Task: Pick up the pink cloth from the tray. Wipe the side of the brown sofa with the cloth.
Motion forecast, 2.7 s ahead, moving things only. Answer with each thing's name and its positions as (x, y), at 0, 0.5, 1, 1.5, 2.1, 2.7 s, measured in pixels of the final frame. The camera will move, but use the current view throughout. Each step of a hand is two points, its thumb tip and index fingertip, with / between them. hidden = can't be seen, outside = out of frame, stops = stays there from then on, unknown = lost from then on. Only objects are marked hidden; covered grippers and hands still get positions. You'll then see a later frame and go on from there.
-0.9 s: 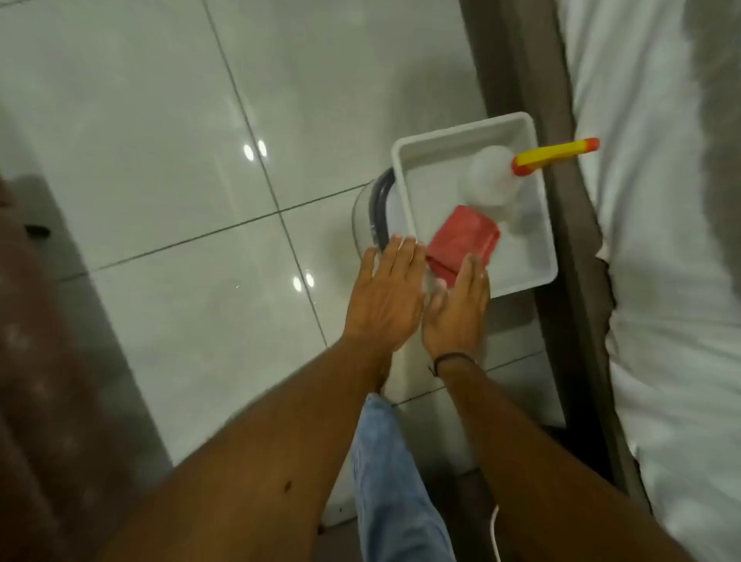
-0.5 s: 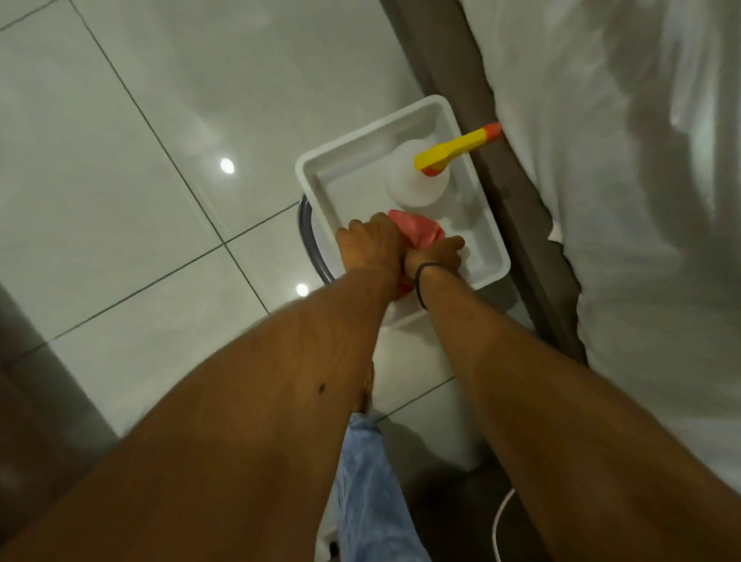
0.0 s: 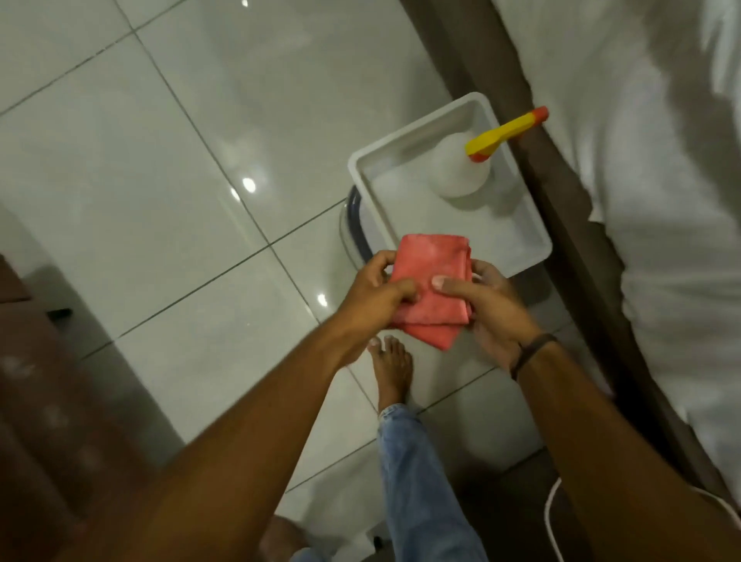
folded pink cloth: (432, 286) (222, 523) (169, 557) (165, 542) (127, 487) (64, 479)
left hand: (422, 294)/(417, 265) (172, 558)/(138, 512) outside outside outside outside
right hand: (431, 284)/(443, 266) (221, 515)/(226, 485) (158, 560)/(172, 533) (152, 543)/(158, 522) (120, 492)/(129, 467) (62, 500)/(87, 457)

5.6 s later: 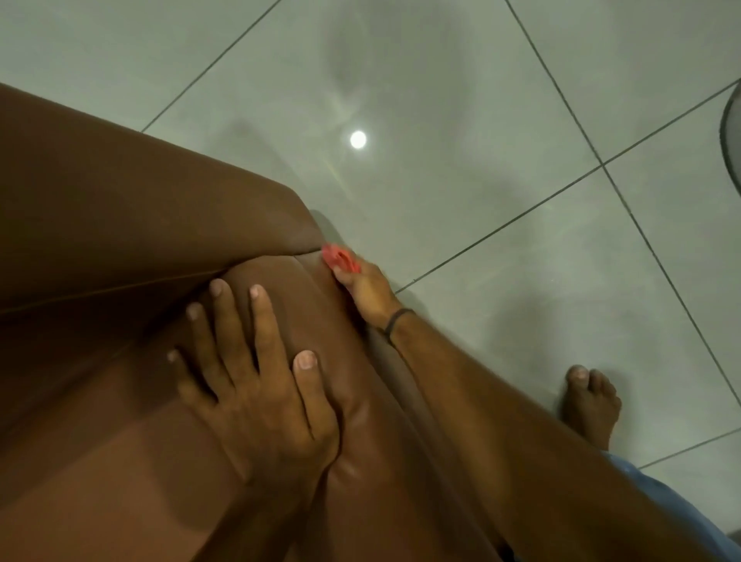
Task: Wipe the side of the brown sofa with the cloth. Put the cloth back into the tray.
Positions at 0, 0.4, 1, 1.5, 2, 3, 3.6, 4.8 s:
folded pink cloth: (340, 260) (344, 249) (349, 274) (408, 407) (426, 412) (515, 559) (549, 535) outside
left hand: (297, 349)/(246, 290) (299, 352)/(248, 291) (314, 371)/(258, 316) outside/(397, 531) outside/(402, 542) outside outside outside
right hand: (333, 271)/(329, 252) (337, 257)/(334, 250) (339, 287)/(333, 264) (402, 429)/(392, 376) (420, 432)/(412, 386) outside/(485, 521) (571, 529)/(532, 502) outside

